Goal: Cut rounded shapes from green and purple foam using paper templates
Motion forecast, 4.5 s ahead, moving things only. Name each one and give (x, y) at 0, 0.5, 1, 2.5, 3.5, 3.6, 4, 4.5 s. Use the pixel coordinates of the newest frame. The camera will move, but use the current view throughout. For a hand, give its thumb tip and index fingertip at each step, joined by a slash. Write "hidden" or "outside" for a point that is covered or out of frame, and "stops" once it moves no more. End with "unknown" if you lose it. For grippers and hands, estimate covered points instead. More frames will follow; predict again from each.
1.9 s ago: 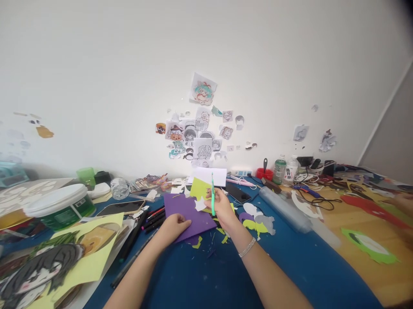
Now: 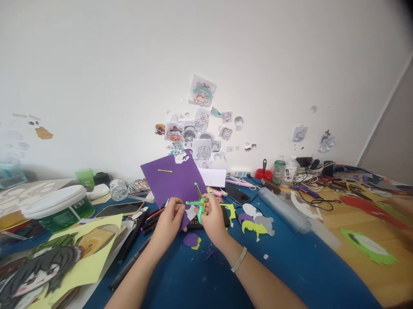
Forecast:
large purple foam sheet: (174, 184) (172, 183) (131, 185) (126, 179) (161, 192) (158, 191) (181, 180) (153, 172)
green scissors: (199, 207) (198, 209) (188, 223) (257, 194) (210, 205) (211, 205) (219, 202) (203, 215)
small white paper template: (192, 212) (188, 213) (170, 202) (170, 197) (193, 211) (193, 212) (201, 205) (177, 202)
left hand: (186, 206)/(183, 206) (192, 209)/(184, 205) (169, 201)/(157, 203) (170, 198)/(156, 202) (199, 214)/(188, 229) (200, 216)/(191, 232) (212, 239)/(210, 228) (180, 202)/(184, 219)
right hand: (196, 210)/(200, 198) (200, 212)/(199, 199) (193, 231)/(191, 220) (261, 201)/(259, 194) (198, 208)/(204, 196) (199, 208)/(205, 195) (209, 201)/(215, 192) (191, 221)/(192, 212)

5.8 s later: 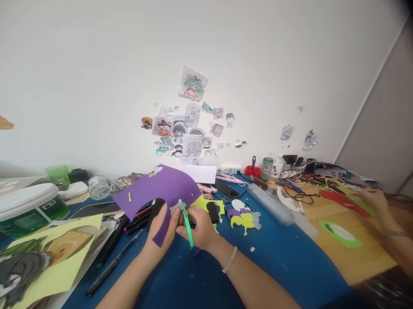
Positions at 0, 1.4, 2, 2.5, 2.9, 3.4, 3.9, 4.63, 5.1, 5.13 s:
large purple foam sheet: (160, 191) (153, 171) (157, 182) (161, 176) (164, 180) (170, 176) (173, 171) (174, 171) (169, 172) (169, 172)
left hand: (178, 208)/(175, 213) (174, 204)/(172, 213) (176, 205)/(172, 225) (174, 203)/(170, 224) (175, 204)/(169, 224) (177, 204)/(169, 224) (174, 203)/(170, 219) (175, 204)/(176, 213) (177, 205)/(177, 216) (177, 206)/(178, 216)
right hand: (175, 230)/(181, 225) (175, 229)/(175, 225) (175, 237)/(175, 229) (175, 236)/(172, 229) (177, 234)/(173, 229) (176, 235)/(175, 233) (176, 236)/(174, 225) (175, 233)/(187, 233) stops

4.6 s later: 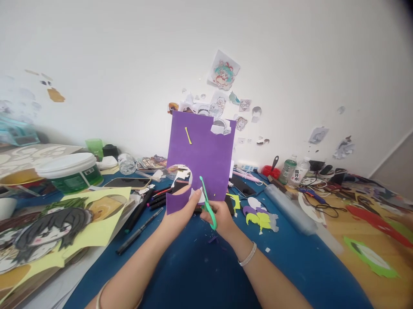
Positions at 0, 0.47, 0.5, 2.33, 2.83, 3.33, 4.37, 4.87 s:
large purple foam sheet: (201, 156) (198, 157) (197, 157) (217, 171) (211, 167) (220, 191) (225, 170) (224, 168)
small white paper template: (199, 196) (201, 196) (201, 196) hidden hidden (185, 187) (191, 190) (191, 191)
left hand: (201, 189)/(200, 198) (202, 190)/(202, 201) (202, 190)/(202, 201) (194, 187)/(196, 186) (193, 187)/(196, 184) (191, 185)/(190, 193) (201, 189)/(194, 200) (201, 189)/(195, 200)

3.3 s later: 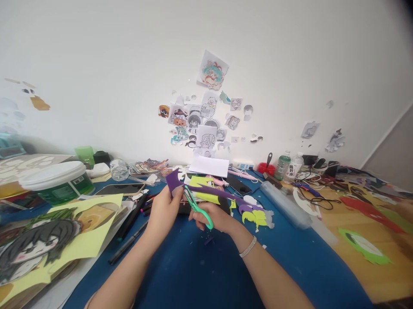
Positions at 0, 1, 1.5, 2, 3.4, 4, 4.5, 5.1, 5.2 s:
large purple foam sheet: (213, 192) (216, 170) (216, 169) (215, 170) (222, 195) stops
small white paper template: (177, 191) (183, 194) (183, 194) (183, 192) (185, 195) stops
left hand: (183, 188)/(183, 196) (193, 191)/(186, 204) (193, 192)/(188, 203) (195, 192)/(189, 201) (193, 197)/(191, 202) (192, 196)/(189, 203) (194, 196)/(193, 200) stops
right hand: (193, 215)/(194, 223) (193, 209)/(198, 216) (192, 211)/(195, 217) (193, 211)/(197, 214) (196, 222)/(199, 219) (194, 218)/(196, 217) stops

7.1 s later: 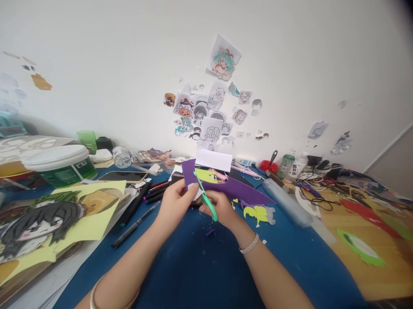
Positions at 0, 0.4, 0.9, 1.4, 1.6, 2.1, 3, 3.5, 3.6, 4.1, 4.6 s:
large purple foam sheet: (232, 189) (232, 179) (232, 174) (235, 201) (235, 197) (237, 191) (234, 191) (229, 196) (225, 191) stops
left hand: (201, 185)/(201, 187) (201, 185)/(197, 196) (201, 187)/(196, 197) (199, 186)/(198, 193) (200, 185)/(199, 191) (202, 184)/(194, 196) (204, 184)/(193, 198) (202, 187)/(200, 196) (202, 189)/(201, 195) (202, 188)/(197, 194) (201, 188)/(197, 195)

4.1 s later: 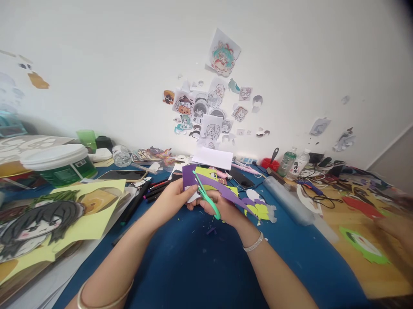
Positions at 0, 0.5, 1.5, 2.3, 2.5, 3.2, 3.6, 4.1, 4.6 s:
large purple foam sheet: (223, 191) (224, 189) (240, 194) stops
small white paper template: (194, 197) (192, 197) (186, 185) (189, 186) (189, 186) (190, 186) (191, 186) stops

